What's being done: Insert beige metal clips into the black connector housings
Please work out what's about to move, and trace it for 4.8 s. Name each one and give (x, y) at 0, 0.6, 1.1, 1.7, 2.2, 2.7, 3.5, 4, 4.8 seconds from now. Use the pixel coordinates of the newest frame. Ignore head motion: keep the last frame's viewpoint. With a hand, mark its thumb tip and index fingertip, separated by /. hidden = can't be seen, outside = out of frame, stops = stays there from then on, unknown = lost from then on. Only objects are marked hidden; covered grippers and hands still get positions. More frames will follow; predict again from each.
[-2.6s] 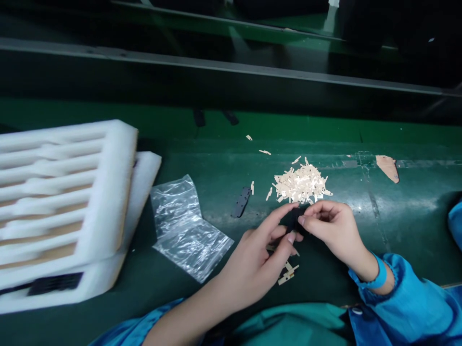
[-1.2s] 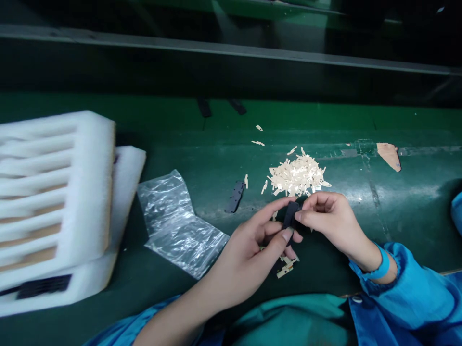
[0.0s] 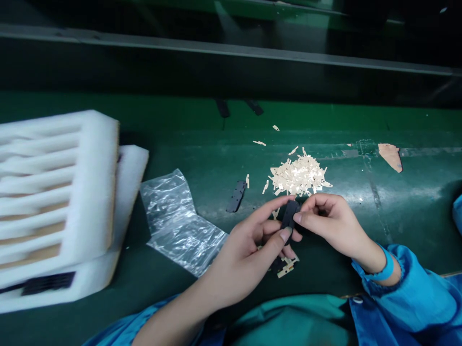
left hand: (290, 229)/(292, 198) (290, 231)/(291, 198) (290, 230)/(291, 198) (290, 229)/(293, 194) (291, 233)/(295, 197) (290, 229)/(294, 195) (290, 227)/(302, 198) (288, 220)/(300, 204) (290, 222)/(302, 207)
right hand: (293, 217)/(302, 224) (293, 219)/(301, 225) (290, 222)/(302, 222) (291, 224)/(297, 225) (300, 212)/(306, 216) (303, 205)/(309, 211) (292, 220)/(304, 223) (294, 223)/(297, 222) (300, 210)/(302, 220)

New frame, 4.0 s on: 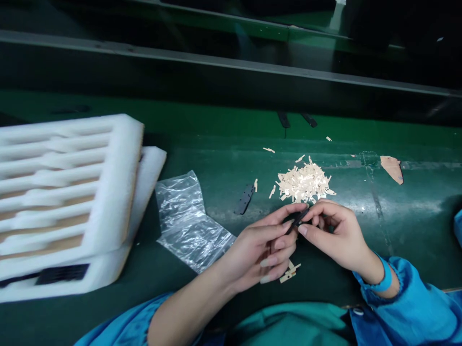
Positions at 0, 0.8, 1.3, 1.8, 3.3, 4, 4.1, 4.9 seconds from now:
black connector housing: (299, 219) (296, 221) (291, 219) (294, 218) (295, 224) (286, 227) (292, 218) (310, 130)
left hand: (294, 224)/(305, 209) (296, 227)/(307, 212) (296, 224)/(303, 214) (299, 222)/(301, 221) (295, 226)/(303, 222) (290, 211)/(302, 218) (289, 208)/(299, 208) (288, 242)/(287, 238)
right hand: (300, 227)/(302, 226) (306, 215)/(307, 225) (307, 216)/(309, 222) (304, 223)/(310, 211) (307, 208)/(311, 212) (302, 220)/(309, 225) (303, 205)/(312, 213) (301, 238)/(300, 231)

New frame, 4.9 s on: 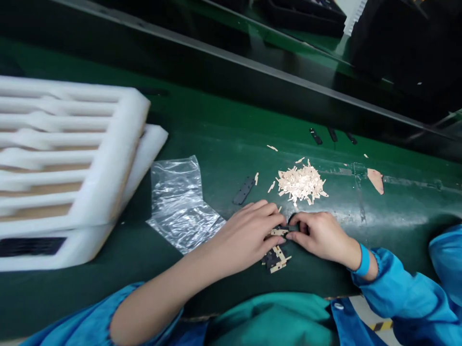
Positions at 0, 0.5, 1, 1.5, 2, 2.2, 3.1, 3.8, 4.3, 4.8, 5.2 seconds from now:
small beige and black clip strip: (280, 232) (286, 234) (291, 227) (296, 220) (300, 212) (299, 213) (300, 217) (297, 209) (298, 216) (298, 224) (302, 222)
left hand: (280, 236)/(280, 233) (282, 232)/(277, 241) (285, 230)/(284, 227) (296, 211)/(285, 228) (291, 213)/(300, 214) (284, 214)/(296, 215) (298, 216)/(300, 221) (293, 211)/(295, 218) unknown
right hand: (292, 235)/(291, 229) (300, 236)/(296, 240) (305, 230)/(308, 235) (297, 226)/(295, 231) (302, 211)/(298, 218) (301, 213)/(297, 221) (304, 220)/(301, 227) (304, 213)/(300, 218) (298, 199)/(302, 208) (298, 226)/(296, 229) (301, 227)/(303, 231)

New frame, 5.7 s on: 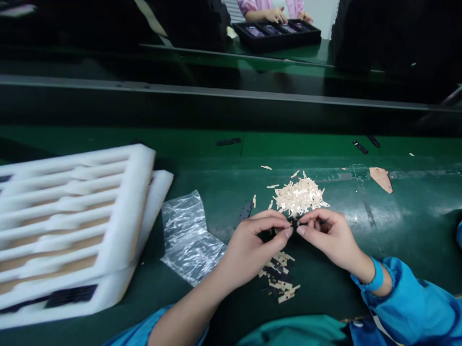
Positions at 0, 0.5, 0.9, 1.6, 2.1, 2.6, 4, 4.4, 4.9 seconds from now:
black connector housing: (244, 211) (244, 211) (244, 211) (244, 211) (244, 211) (247, 211) (290, 229) stops
left hand: (290, 229)/(294, 234) (294, 235)/(297, 242) (299, 233)/(291, 241) (300, 226)/(292, 240) (288, 219)/(284, 227) (249, 216)/(245, 215) (287, 241)/(295, 220) stops
right hand: (296, 231)/(297, 228) (299, 232)/(301, 233) (294, 238)/(298, 239) (295, 235)/(299, 236) (297, 236)/(302, 237) (298, 234)/(302, 237) (296, 227)/(301, 229) stops

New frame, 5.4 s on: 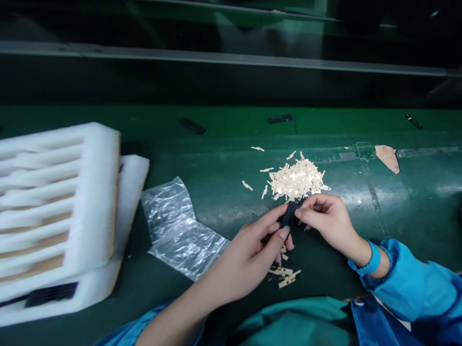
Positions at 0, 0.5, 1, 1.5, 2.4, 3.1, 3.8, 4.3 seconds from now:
black connector housing: (288, 216) (289, 216) (287, 214) (288, 215) (288, 213) (291, 218) (288, 223) (289, 226)
left hand: (286, 230)/(292, 204) (287, 230)/(293, 204) (286, 229)/(289, 204) (287, 228)/(292, 203) (285, 229)/(292, 204) (288, 222)/(295, 204) (287, 221)/(299, 205) (288, 223)/(304, 210)
right hand: (294, 213)/(300, 217) (295, 213)/(301, 217) (292, 216)/(297, 219) (291, 217)/(300, 221) (285, 224)/(300, 221) (292, 219)/(303, 233) (295, 220)/(304, 214) (303, 209)/(310, 214)

